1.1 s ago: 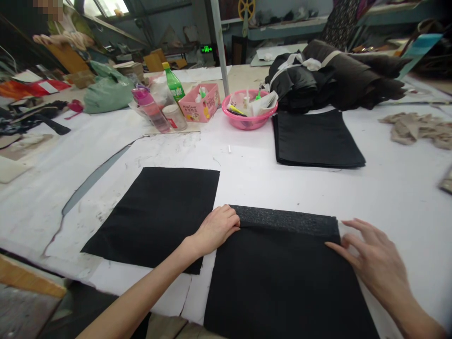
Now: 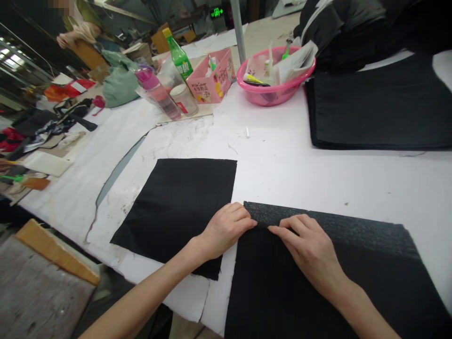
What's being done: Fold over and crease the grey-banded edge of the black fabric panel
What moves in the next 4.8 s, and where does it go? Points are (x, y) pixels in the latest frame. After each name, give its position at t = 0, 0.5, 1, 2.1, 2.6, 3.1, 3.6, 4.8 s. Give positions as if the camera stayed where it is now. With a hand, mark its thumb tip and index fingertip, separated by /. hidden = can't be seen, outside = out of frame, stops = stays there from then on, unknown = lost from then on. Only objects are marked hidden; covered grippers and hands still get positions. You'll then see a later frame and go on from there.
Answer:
black fabric panel with grey-banded edge: (328, 284) (329, 282) (329, 281) (333, 285) (335, 291) (337, 297) (335, 301) (338, 305)
left hand: (252, 225)/(255, 226) (246, 228)/(251, 227) (245, 227)/(251, 226) (248, 230)/(257, 225) (236, 228)/(245, 222) (251, 240)/(262, 227) (253, 240)/(266, 228) (271, 242)/(287, 232)
right hand: (282, 232)/(271, 228) (284, 234)/(266, 228) (282, 233)/(265, 227) (280, 234)/(265, 226) (280, 235)/(266, 227) (283, 234)/(271, 228) (297, 237)/(283, 233) (316, 243)/(299, 235)

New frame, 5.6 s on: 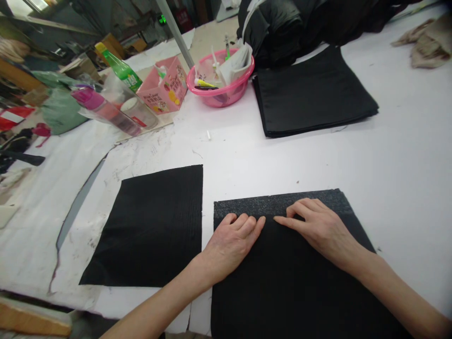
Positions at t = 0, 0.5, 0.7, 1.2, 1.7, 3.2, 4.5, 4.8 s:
left hand: (250, 233)/(265, 219) (257, 233)/(272, 219) (259, 233)/(275, 219) (262, 232)/(278, 220) (271, 232)/(285, 220) (296, 230)/(311, 218) (314, 230)/(332, 217) (319, 229)/(334, 217)
right hand: (292, 221)/(277, 219) (294, 222)/(279, 218) (302, 220)/(285, 218) (304, 222)/(288, 219) (316, 221)/(300, 217) (342, 222)/(322, 217) (370, 222)/(344, 215) (368, 223)/(344, 214)

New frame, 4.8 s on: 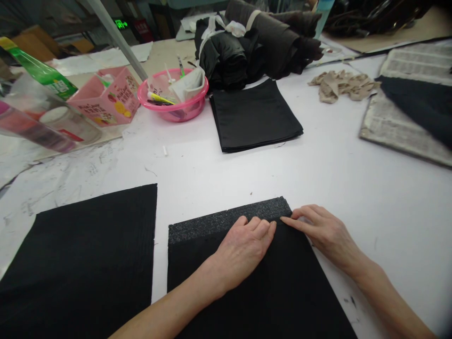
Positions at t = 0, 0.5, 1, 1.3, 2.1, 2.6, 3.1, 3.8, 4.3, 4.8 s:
black fabric panel with grey-banded edge: (247, 286) (247, 285) (245, 285) (246, 285) (245, 284) (245, 282) (241, 274) (232, 248) (239, 257) (235, 275)
left hand: (265, 237)/(276, 223) (268, 237)/(281, 222) (274, 236)/(282, 223) (275, 237)/(285, 223) (280, 236)/(288, 224) (282, 236)/(288, 225) (283, 236)/(292, 223) (257, 236)/(276, 224) unknown
right hand: (300, 223)/(283, 219) (303, 222)/(290, 217) (303, 223)/(292, 221) (305, 225)/(292, 221) (308, 222)/(300, 217) (306, 225)/(295, 220) (309, 227)/(296, 220) (312, 233)/(294, 219) stops

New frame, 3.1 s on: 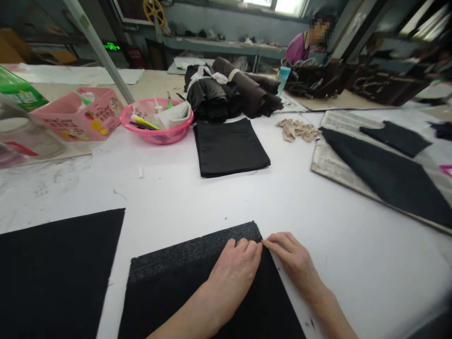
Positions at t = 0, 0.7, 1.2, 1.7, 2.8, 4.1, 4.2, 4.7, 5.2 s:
black fabric panel with grey-banded edge: (208, 309) (202, 279) (208, 289) (203, 312) outside outside outside outside outside
left hand: (251, 261)/(259, 247) (228, 263)/(246, 249) unknown
right hand: (273, 250)/(262, 243) (276, 256)/(261, 243) (276, 257)/(260, 244) (275, 258)/(262, 245) (219, 263)/(221, 260) (219, 269)/(220, 265) (207, 273)/(207, 273) (196, 267)/(200, 272) (198, 261)/(199, 270)

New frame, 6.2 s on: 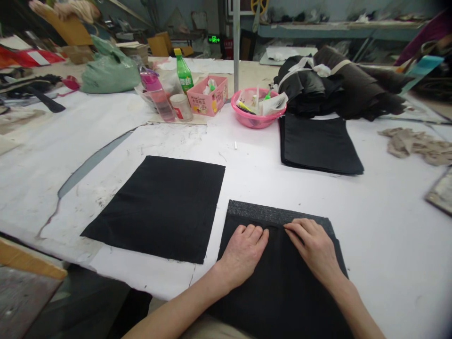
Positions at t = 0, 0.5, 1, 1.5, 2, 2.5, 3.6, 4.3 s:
black fabric panel with grey-banded edge: (279, 273) (281, 272) (283, 273) (286, 278) stops
left hand: (261, 243)/(269, 231) (256, 239)/(264, 228) (268, 228)/(272, 223) (274, 234)/(276, 231) (272, 233)/(274, 235) (273, 231)/(274, 233) (278, 234)/(279, 235) (273, 234)/(274, 238)
right hand: (289, 231)/(286, 227) (288, 232)/(285, 228) (286, 229)/(288, 233) (291, 233)/(292, 237) (284, 235)/(281, 234) (285, 232)/(285, 236) stops

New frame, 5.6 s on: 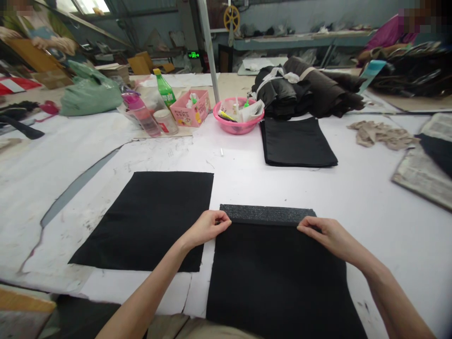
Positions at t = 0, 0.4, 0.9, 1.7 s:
black fabric panel with grey-banded edge: (275, 274) (274, 275) (275, 276) (283, 282)
left hand: (233, 222)/(229, 228) (233, 222)/(224, 229) (232, 223)/(224, 230) (247, 225)/(246, 221)
right hand: (299, 227)/(303, 234) (322, 224)/(327, 233) (324, 222)/(328, 235) (344, 236)/(342, 241)

